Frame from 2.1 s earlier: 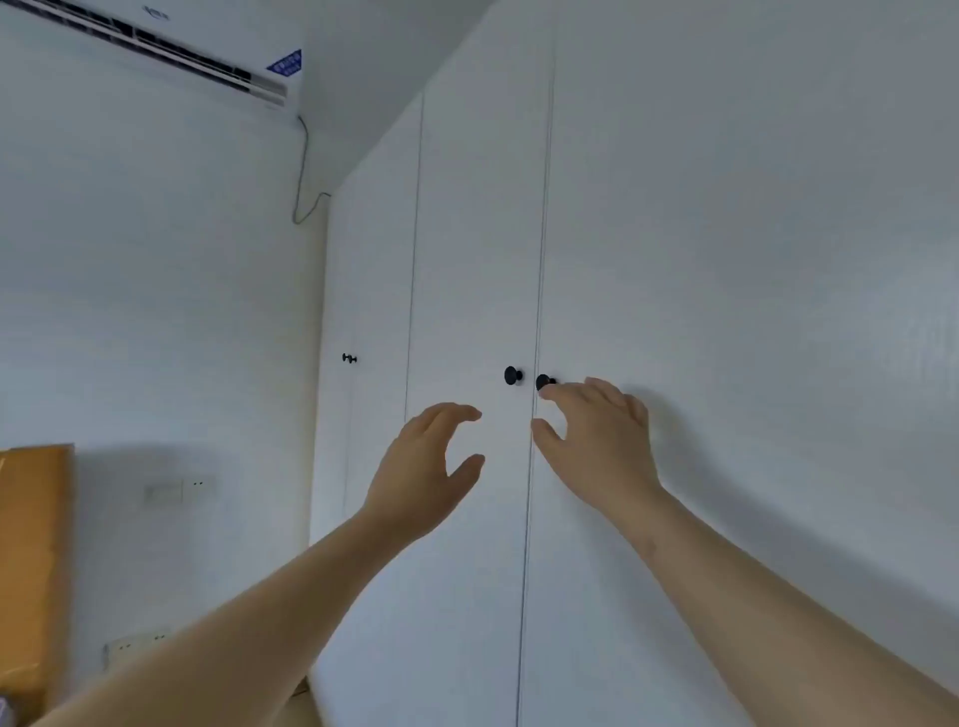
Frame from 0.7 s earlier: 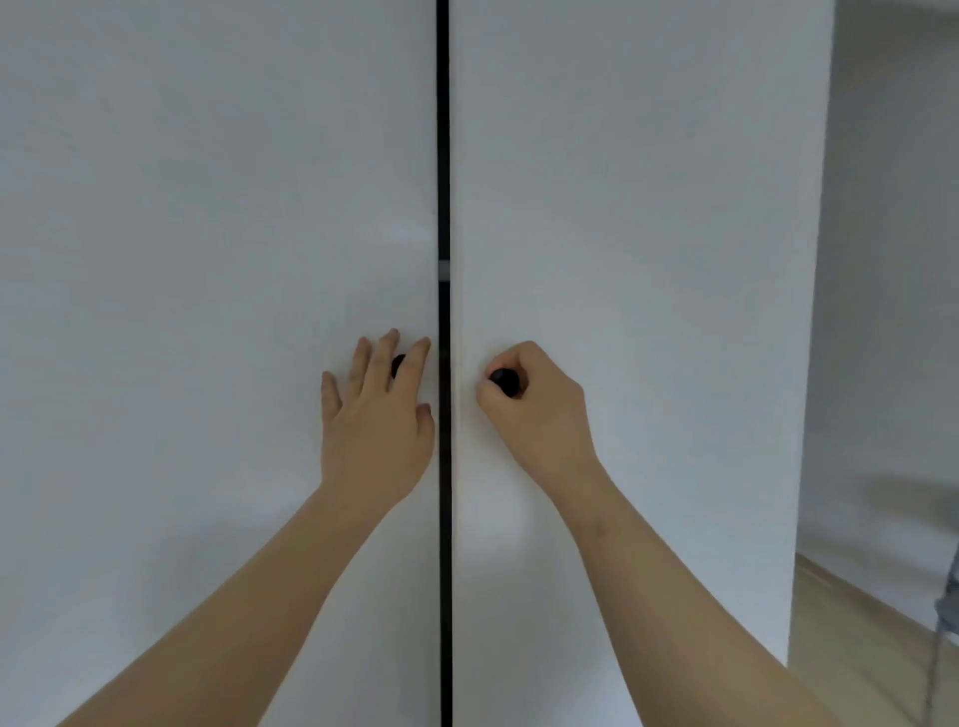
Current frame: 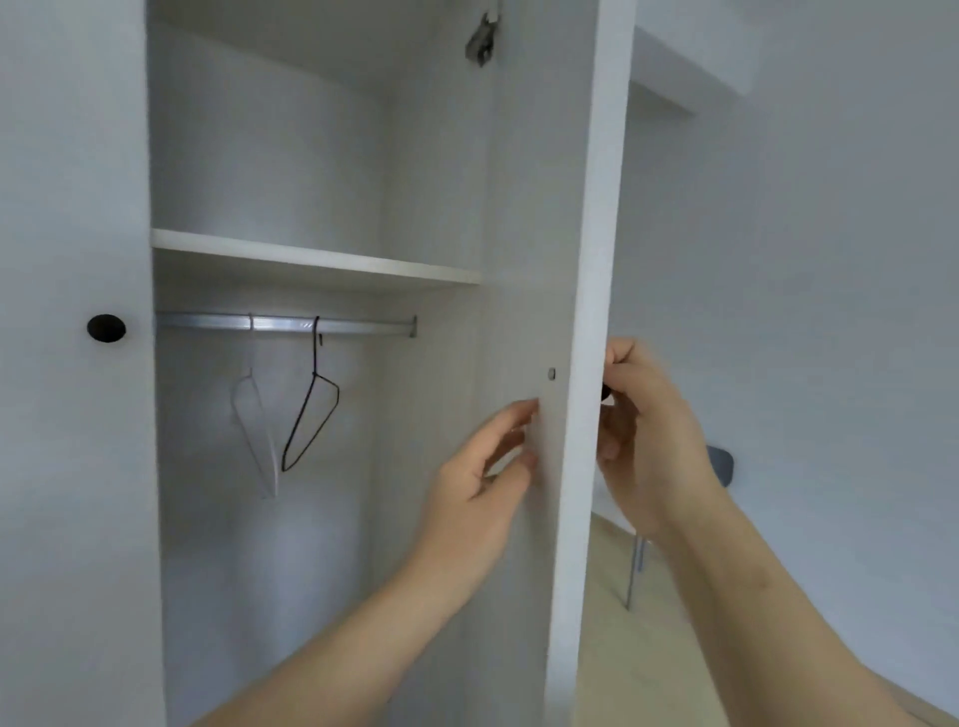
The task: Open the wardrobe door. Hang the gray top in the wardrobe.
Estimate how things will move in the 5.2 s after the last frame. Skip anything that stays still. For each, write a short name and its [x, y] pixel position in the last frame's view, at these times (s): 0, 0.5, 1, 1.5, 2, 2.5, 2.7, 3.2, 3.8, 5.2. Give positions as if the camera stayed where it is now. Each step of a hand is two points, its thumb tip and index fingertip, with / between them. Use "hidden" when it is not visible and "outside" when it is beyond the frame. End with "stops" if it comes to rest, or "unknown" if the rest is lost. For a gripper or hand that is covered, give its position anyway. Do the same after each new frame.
white wardrobe door with black knob: [542, 360] [563, 362] [597, 353] stops
white wardrobe door with black knob: [75, 375] [75, 375] [75, 375] [75, 375] outside outside outside hidden hidden hidden
left hand: [536, 453]/[543, 401] [699, 471]/[699, 403] [516, 453]/[531, 423] [158, 382]/[157, 336] [108, 337]/[115, 316] outside outside unknown
right hand: [592, 371]/[602, 376] [760, 378]/[732, 364] [546, 409]/[535, 423] [249, 386]/[226, 395] [201, 391]/[178, 396] outside outside unknown

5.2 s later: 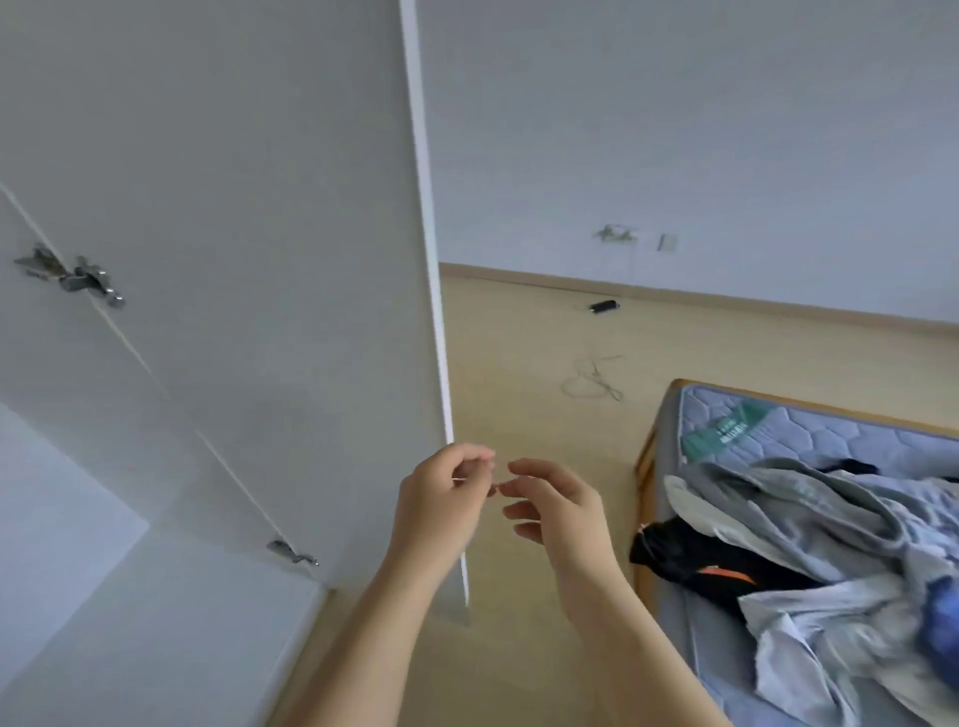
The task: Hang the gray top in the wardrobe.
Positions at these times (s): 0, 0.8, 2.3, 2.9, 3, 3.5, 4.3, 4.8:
light gray shirt: [817, 637] [817, 637] [817, 637] [817, 637] [841, 642] [935, 617] outside outside
gray sweatpants: [809, 513] [809, 513] [863, 501] [874, 497] [866, 502] [907, 486] outside outside
left hand: [487, 461]/[507, 460] [798, 458]/[812, 464] [804, 481]/[811, 495] [845, 479]/[843, 471] [840, 495]/[835, 488] [873, 490]/[904, 497] outside [946, 327]/outside
right hand: [519, 483]/[505, 467] [869, 520]/[856, 500] [890, 533]/[891, 529] [883, 576]/[873, 570] [867, 581]/[867, 587] outside outside outside

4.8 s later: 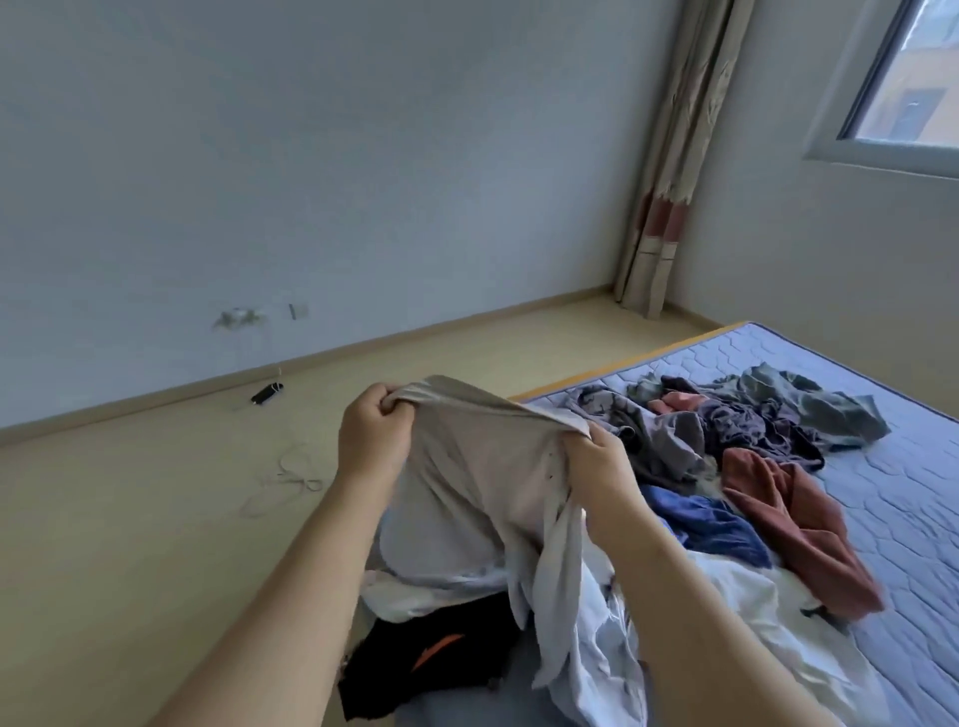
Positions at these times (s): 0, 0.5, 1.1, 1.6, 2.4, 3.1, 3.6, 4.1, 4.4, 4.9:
light gray shirt: [494, 517] [437, 558] [483, 573] [501, 540] [480, 514] [474, 565] [454, 549] [450, 556] [450, 560] [433, 521]
left hand: [402, 393]/[415, 405] [411, 416]/[414, 426] [394, 452]/[388, 456] [462, 372]/[487, 374] [435, 365]/[462, 370] [477, 479]/[483, 447] [423, 402]/[428, 402] [451, 476]/[433, 405] [369, 412]/[380, 402] [393, 375]/[400, 388]
right hand: [562, 431]/[551, 442] [478, 472]/[472, 467] [568, 453]/[560, 461] [486, 492]/[490, 466] [509, 472]/[502, 433] [467, 385]/[469, 394] [486, 463]/[489, 473] [483, 389]/[464, 380] [449, 465]/[441, 439] [478, 439]/[477, 447]

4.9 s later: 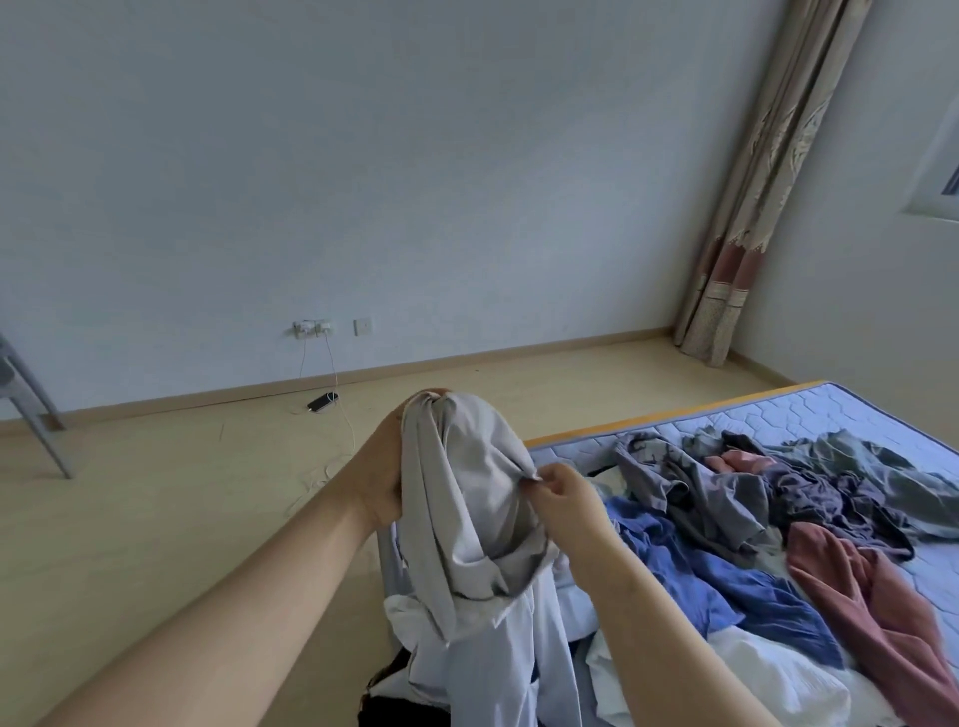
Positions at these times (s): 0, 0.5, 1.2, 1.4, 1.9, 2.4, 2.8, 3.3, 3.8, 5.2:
light gray shirt: [479, 562] [506, 566] [384, 573] [262, 656] hidden hidden hidden hidden hidden hidden
left hand: [454, 409]/[460, 424] [523, 509]/[524, 491] [318, 352]/[334, 356] [240, 505]/[278, 440] unknown
right hand: [528, 482]/[528, 490] [509, 361]/[504, 377] [388, 499]/[358, 503] [264, 452]/[219, 460] unknown

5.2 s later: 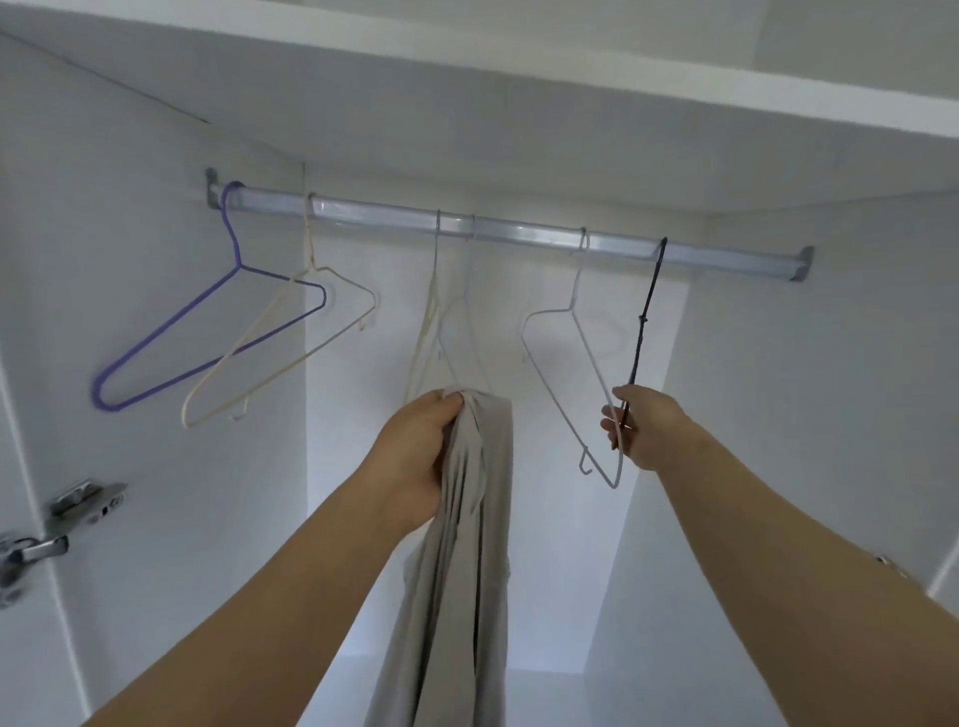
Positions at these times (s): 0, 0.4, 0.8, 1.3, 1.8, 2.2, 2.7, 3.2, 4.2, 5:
light gray shirt: [457, 570] [472, 557] [517, 568] [514, 605] outside outside outside outside [398, 723] outside
black wire hanger: [637, 360] [662, 361] [689, 342] [685, 350] [699, 568] [677, 669] outside outside outside [568, 683]
left hand: [466, 397]/[491, 402] [477, 407]/[500, 410] [519, 421]/[543, 426] [507, 431]/[530, 436] [514, 561]/[534, 568] [521, 634]/[537, 645] [550, 602]/[570, 614] [444, 502]/[466, 467] [405, 492]/[429, 455] [596, 660]/[590, 568]
right hand: [614, 396]/[611, 401] [670, 381]/[675, 379] [712, 360]/[726, 362] [715, 371]/[718, 371] [798, 693]/[778, 672] outside outside [695, 705]/outside [691, 693]/outside [585, 609]/[604, 644]

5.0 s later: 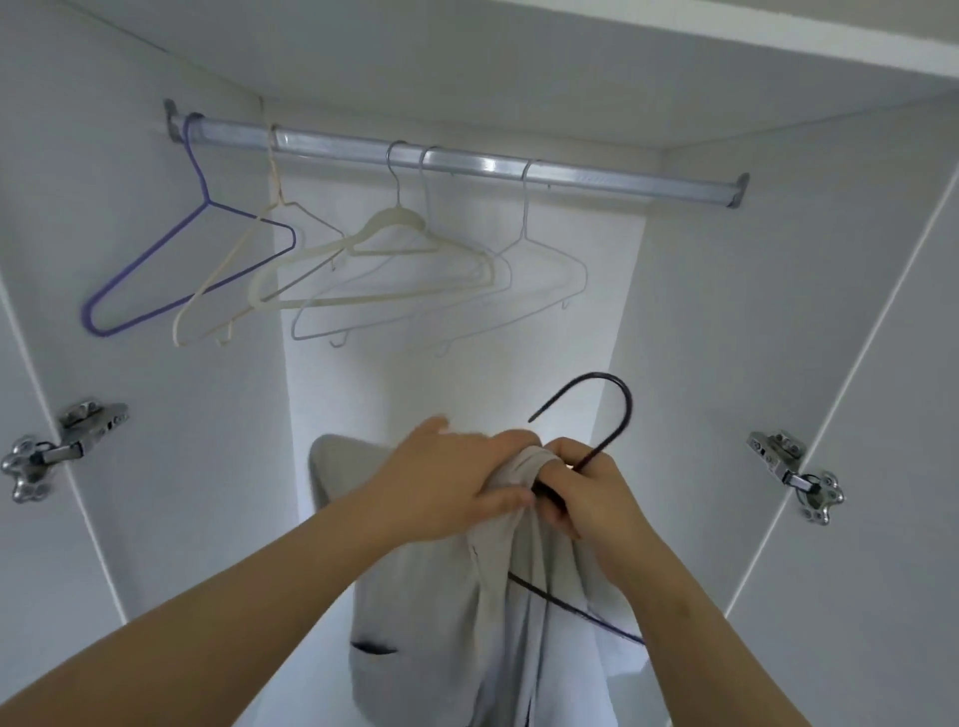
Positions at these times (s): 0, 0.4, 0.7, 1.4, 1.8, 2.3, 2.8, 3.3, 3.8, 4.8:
light gray shirt: [450, 600] [413, 563] [389, 521] [353, 488] [339, 481] [360, 500] [347, 495] [439, 542] [435, 533] [542, 538]
black wire hanger: [524, 532] [511, 469] [512, 415] [448, 338] [415, 326] [361, 388] [369, 391] [414, 450] [426, 424] [555, 432]
left hand: [539, 490]/[538, 434] [511, 393]/[511, 390] [529, 339]/[510, 343] [423, 245]/[422, 254] [381, 235]/[381, 247] [369, 328]/[348, 320] [374, 317]/[338, 324] [402, 392]/[391, 384] [401, 357]/[401, 356] [502, 334]/[466, 361]
right hand: [533, 461]/[544, 479] [687, 470]/[702, 462] [699, 502]/[691, 508] [420, 502]/[427, 490] [442, 565]/[418, 541] [545, 425]/[558, 435] [535, 323]/[522, 338] [551, 300]/[541, 309] [494, 408]/[545, 415] [626, 428]/[649, 434]

